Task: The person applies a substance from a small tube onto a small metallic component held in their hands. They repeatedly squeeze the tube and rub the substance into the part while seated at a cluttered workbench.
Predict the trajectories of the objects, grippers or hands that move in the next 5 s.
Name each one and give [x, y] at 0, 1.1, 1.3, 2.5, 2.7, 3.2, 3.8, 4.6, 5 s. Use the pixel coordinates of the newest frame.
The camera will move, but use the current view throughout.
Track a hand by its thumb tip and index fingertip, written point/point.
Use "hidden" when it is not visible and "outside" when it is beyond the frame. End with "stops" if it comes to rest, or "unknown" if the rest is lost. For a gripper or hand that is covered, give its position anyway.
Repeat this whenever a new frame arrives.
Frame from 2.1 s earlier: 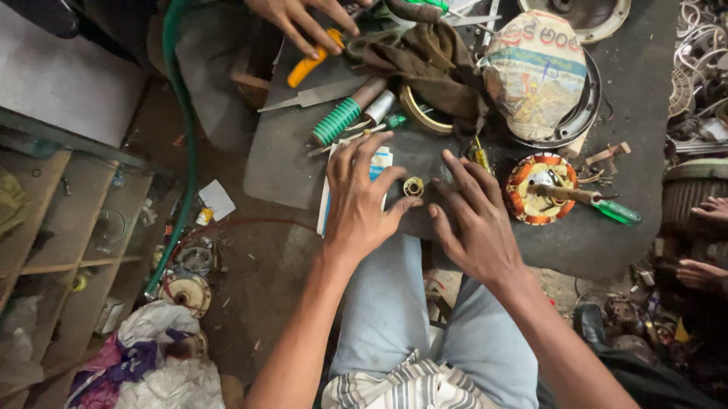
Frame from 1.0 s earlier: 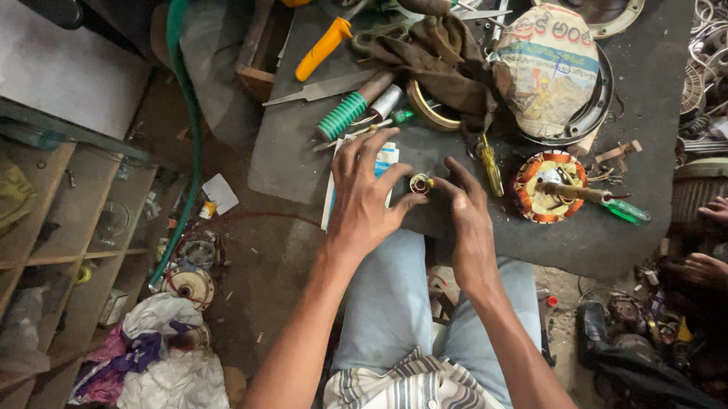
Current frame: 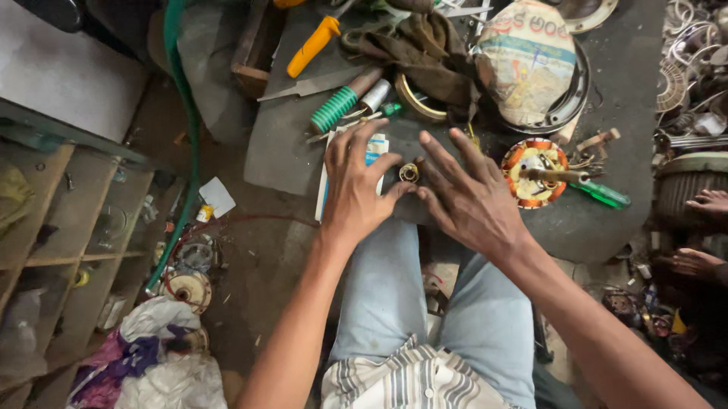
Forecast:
right hand: [426, 194]/[425, 162] [435, 189]/[434, 173] [430, 193]/[432, 170] [415, 202]/[427, 165] [418, 204]/[428, 167] [414, 211]/[420, 165] [415, 208]/[418, 169] [419, 210]/[417, 171] [422, 206]/[419, 172]

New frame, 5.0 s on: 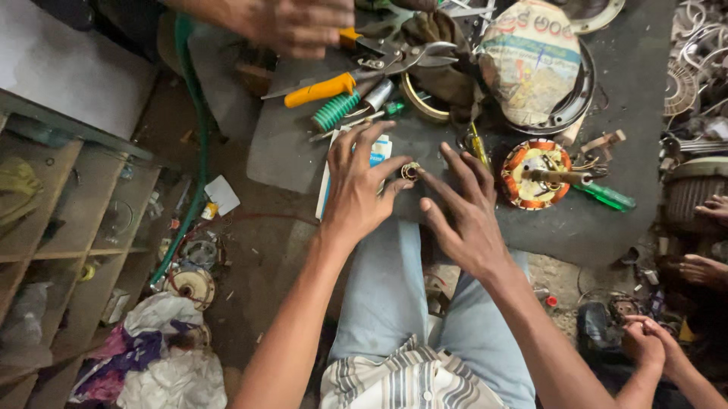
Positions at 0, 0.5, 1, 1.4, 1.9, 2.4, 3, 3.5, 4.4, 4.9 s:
blue and white grease pouch with nozzle: [354, 177] [354, 177] [354, 177] [354, 177] [354, 177] [355, 173] [361, 225] [415, 326] [449, 350] [449, 351]
left hand: [410, 185]/[409, 160] [412, 185]/[402, 158] [411, 185]/[404, 160] [413, 186]/[407, 164] [417, 187]/[406, 161] [377, 165]/[326, 139] [359, 207]/[335, 198] [415, 294]/[409, 293] [453, 321]/[451, 311] [459, 334]/[450, 316]
right hand: [423, 204]/[421, 171] [420, 208]/[419, 171] [425, 196]/[432, 159] [418, 204]/[421, 168] [422, 201]/[437, 167] [431, 207]/[447, 173] [414, 249]/[425, 205] [426, 303]/[442, 238] [474, 326]/[490, 268] [471, 336]/[487, 276]

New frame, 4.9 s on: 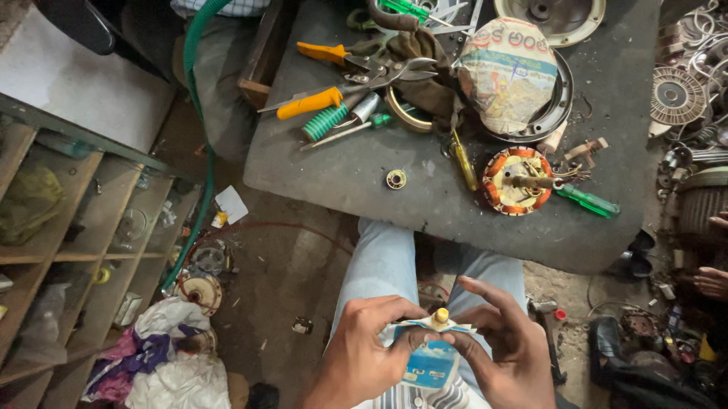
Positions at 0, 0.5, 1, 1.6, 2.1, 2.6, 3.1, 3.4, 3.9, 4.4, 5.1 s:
blue and white grease pouch with nozzle: [427, 353] [419, 344] [417, 353] [365, 295] [351, 177] [362, 167] stops
left hand: [431, 334]/[423, 316] [427, 334]/[422, 313] [424, 335]/[423, 312] [363, 266]/[345, 240] [343, 156]/[349, 138] [385, 197]/[391, 163] [394, 191]/[386, 164] stops
right hand: [449, 340]/[467, 282] [454, 338]/[457, 288] [443, 332]/[438, 293] [444, 314]/[456, 277] [437, 283]/[439, 258] [429, 252]/[434, 227] [420, 211]/[420, 176] [418, 210]/[417, 174] [409, 220]/[416, 170] [417, 200]/[407, 162] [419, 205]/[419, 171]

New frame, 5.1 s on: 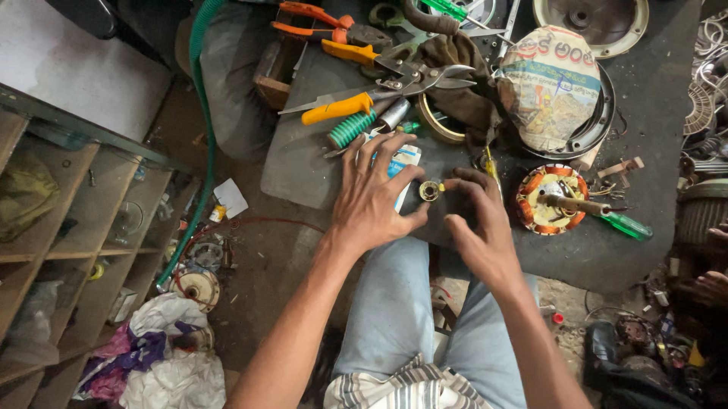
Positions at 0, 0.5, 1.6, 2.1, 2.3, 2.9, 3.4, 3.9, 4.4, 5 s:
right hand: [450, 220]/[450, 184] [439, 226]/[444, 183] [447, 226]/[449, 197] [437, 221]/[444, 183] [434, 225]/[442, 183] [439, 218]/[444, 184] [435, 225]/[439, 187] [448, 216]/[450, 187] [424, 230]/[439, 187] [434, 228]/[446, 186]

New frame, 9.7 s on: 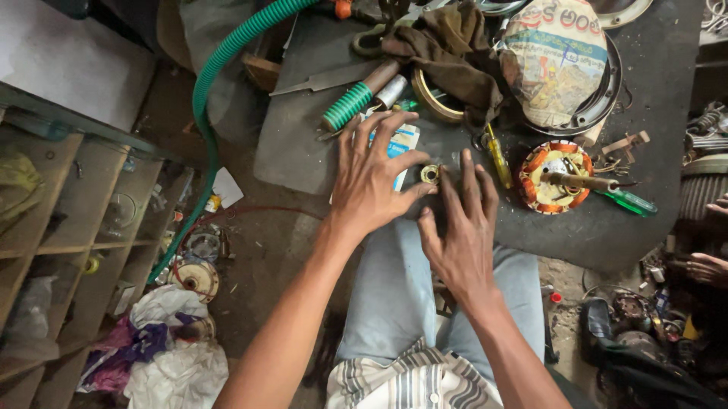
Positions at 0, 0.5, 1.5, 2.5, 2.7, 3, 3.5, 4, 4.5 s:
right hand: [428, 212]/[443, 170] [437, 213]/[449, 171] [432, 211]/[436, 170] [433, 215]/[438, 174] [435, 203]/[443, 165] [442, 203]/[455, 170] [432, 202]/[437, 168] [427, 196]/[436, 165] [429, 197]/[442, 168]

